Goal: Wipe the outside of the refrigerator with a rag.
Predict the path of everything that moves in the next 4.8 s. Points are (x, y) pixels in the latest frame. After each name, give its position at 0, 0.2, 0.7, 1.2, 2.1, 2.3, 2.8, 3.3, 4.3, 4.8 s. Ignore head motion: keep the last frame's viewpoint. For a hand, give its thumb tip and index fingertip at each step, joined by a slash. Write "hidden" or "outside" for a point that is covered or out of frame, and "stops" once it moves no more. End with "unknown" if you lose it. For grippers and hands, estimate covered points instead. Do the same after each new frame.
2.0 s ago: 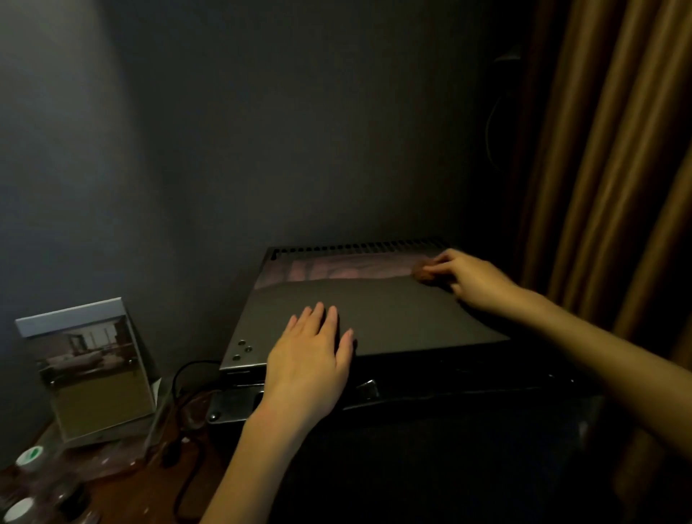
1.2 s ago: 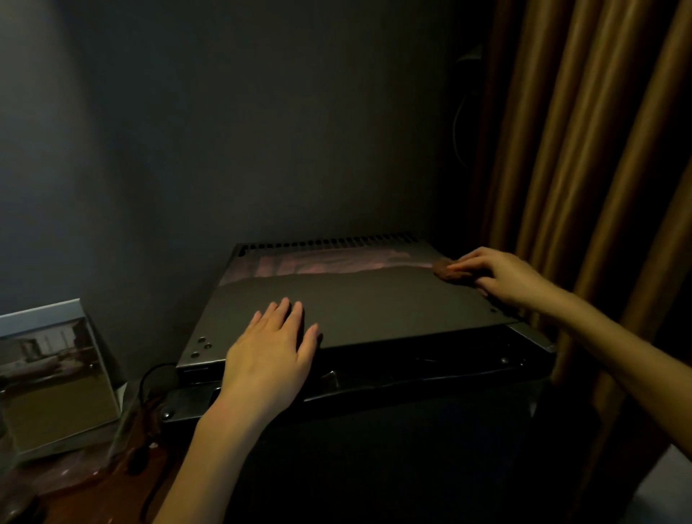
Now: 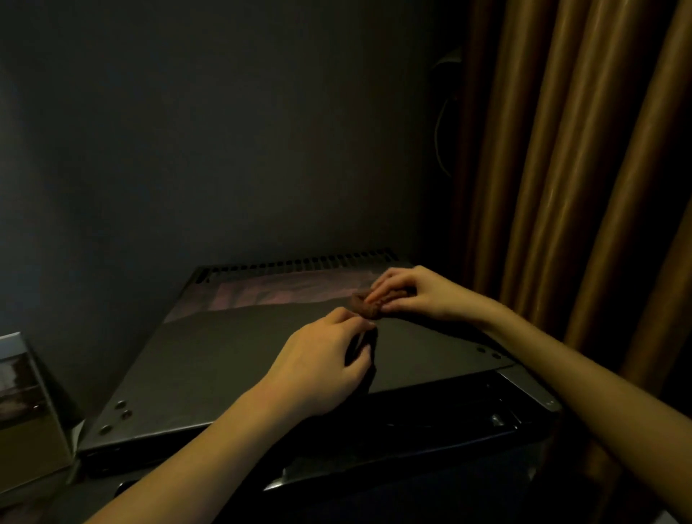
reddish-brown rag: (368, 304) (390, 269) (356, 291) (395, 279) (323, 282) (382, 261) (354, 266) (281, 287) (281, 307) (320, 275)
left hand: (374, 339)/(379, 319) (371, 339)/(382, 318) (373, 341)/(386, 315) (374, 341)/(384, 315) (360, 329)/(361, 317) (359, 329)/(358, 316) (361, 331)/(359, 316) (353, 331)/(350, 324) (151, 334)/(192, 341) (137, 328)/(197, 341)
right hand: (382, 312)/(366, 302) (401, 274)/(394, 268) (371, 297)/(357, 287) (393, 281)/(394, 275) (346, 285)/(322, 282) (384, 273)/(387, 262) (357, 270)/(350, 260) (300, 292)/(274, 287) (296, 326)/(279, 311) (325, 283)/(313, 279)

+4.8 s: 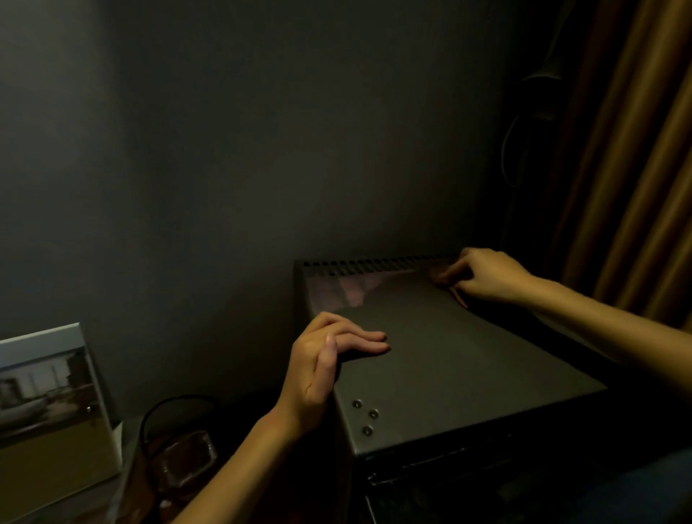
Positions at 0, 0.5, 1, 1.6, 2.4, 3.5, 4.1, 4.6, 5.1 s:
reddish-brown rag: (444, 276) (443, 267) (389, 265) (329, 265) (290, 262) (432, 251) (342, 273) (360, 278) (408, 275)
left hand: (333, 323)/(380, 339) (328, 319)/(379, 339) (326, 319)/(376, 336) (323, 319)/(374, 336) (341, 319)/(366, 317) (347, 275)/(305, 261) (324, 284)/(295, 263) (326, 281)/(306, 264) (344, 281)/(342, 259)
right hand: (452, 284)/(434, 279) (452, 272)/(435, 267) (403, 272)/(376, 260) (353, 272)/(324, 265) (309, 265)/(285, 260) (442, 255)/(425, 247) (355, 279)/(333, 267) (395, 282)/(362, 273) (429, 281)/(405, 272)

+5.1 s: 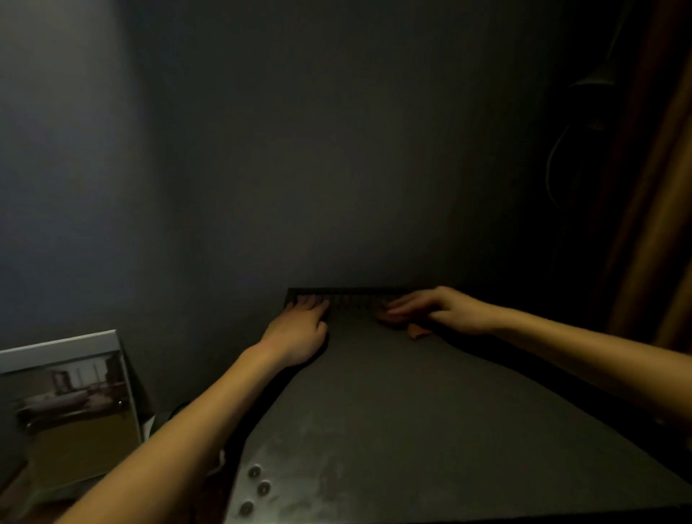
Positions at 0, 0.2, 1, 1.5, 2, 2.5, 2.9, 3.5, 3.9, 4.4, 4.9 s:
reddish-brown rag: (397, 314) (434, 292) (502, 302) (497, 301) (569, 373) (656, 459) (374, 494) outside outside outside outside
left hand: (322, 318)/(328, 292) (349, 328)/(358, 297) (418, 329)/(430, 301) (428, 330)/(440, 303) (442, 338)/(451, 312) (454, 394)/(489, 366) (304, 434)/(342, 394) outside outside/(256, 507) outside/(241, 510) outside
right hand: (421, 323)/(393, 310) (449, 299)/(423, 286) (526, 310)/(504, 302) (520, 312)/(493, 303) (607, 383)/(568, 374) (661, 493)/(638, 412) (308, 502)/(321, 411) outside outside outside outside

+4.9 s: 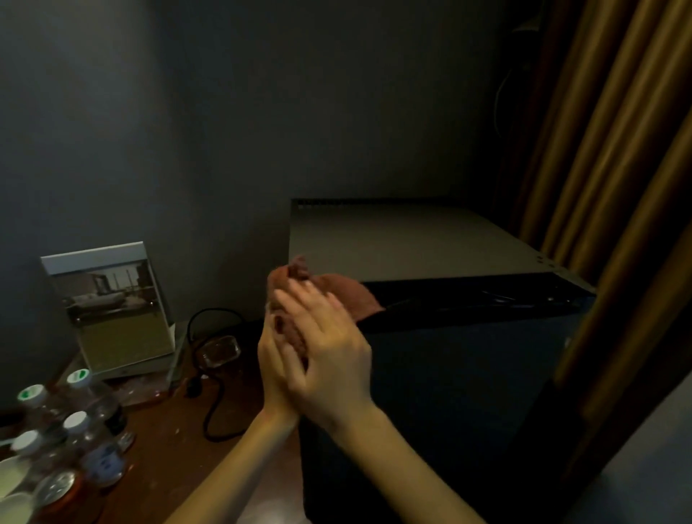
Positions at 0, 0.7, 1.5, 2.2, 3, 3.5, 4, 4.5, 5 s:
reddish-brown rag: (316, 297) (495, 242) (415, 231) (329, 257) (321, 204) (321, 203) (341, 209) (398, 260) (374, 244)
left hand: (291, 313)/(283, 286) (315, 278)/(308, 249) (304, 263)/(294, 235) (296, 247)/(310, 235) (300, 204)/(300, 193) (302, 204)/(302, 195) (326, 220)/(323, 205) (381, 276)/(391, 247) (339, 223)/(329, 214)
right hand: (281, 336)/(278, 289) (505, 246)/(498, 241) (411, 235)/(404, 218) (316, 267)/(299, 257) (311, 203)/(302, 200) (314, 200)/(305, 198) (337, 222)/(323, 213) (388, 290)/(371, 267) (366, 251)/(347, 242)

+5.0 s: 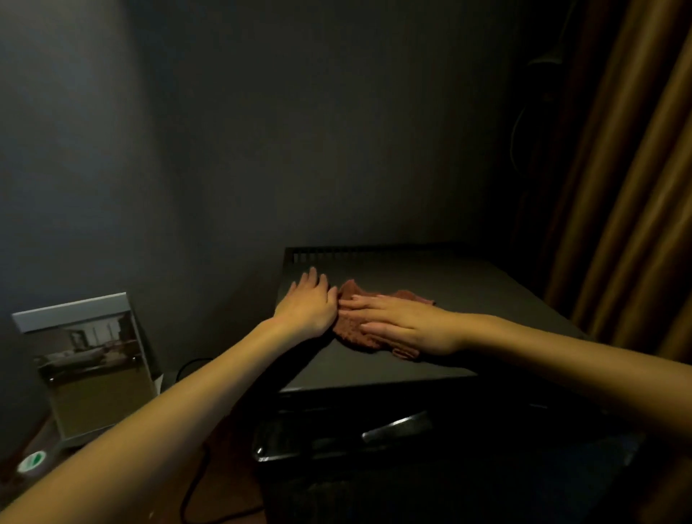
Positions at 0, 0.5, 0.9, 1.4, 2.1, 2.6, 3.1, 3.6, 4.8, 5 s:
reddish-brown rag: (373, 317) (354, 254) (373, 254) (453, 248) (460, 257) (432, 267) (399, 280) (327, 321) (533, 325) (556, 337)
left hand: (333, 286)/(323, 272) (333, 258)/(323, 245) (331, 259)/(324, 246) (330, 260)/(324, 247) (331, 259)/(324, 249) (291, 275)/(282, 260) (278, 301)/(291, 312) (278, 304)/(300, 318) (385, 342)/(397, 297) (472, 334)/(482, 296)
right hand: (363, 329)/(342, 312) (353, 251)/(340, 247) (379, 253)/(364, 242) (466, 259)/(463, 260) (445, 251)/(450, 241) (395, 265)/(389, 257) (362, 290)/(362, 264) (285, 340)/(291, 298) (497, 327)/(492, 296) (542, 341)/(535, 305)

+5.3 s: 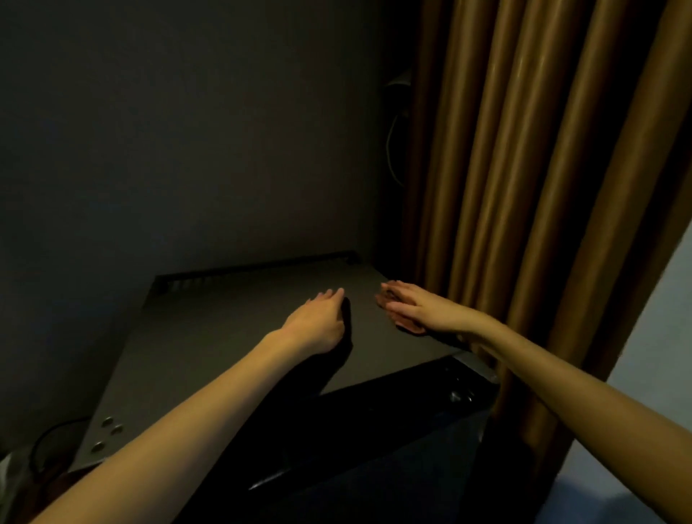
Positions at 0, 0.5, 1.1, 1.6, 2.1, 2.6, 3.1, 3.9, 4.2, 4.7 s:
reddish-brown rag: (398, 305) (358, 254) (417, 307) (461, 393) (290, 456) (176, 500) (134, 483) (316, 449) (176, 496) (379, 406)
left hand: (339, 312)/(339, 281) (324, 311)/(341, 284) (324, 315)/(340, 289) (294, 382)/(306, 342) (145, 496)/(173, 443) outside/(61, 490) outside outside/(130, 493) outside outside/(92, 503)
right hand: (387, 305)/(383, 286) (347, 252)/(347, 254) (411, 313)/(399, 303) (450, 384)/(455, 352) (267, 480)/(269, 432) outside/(96, 493) outside (290, 448)/(299, 416) outside/(97, 488) (367, 399)/(377, 390)

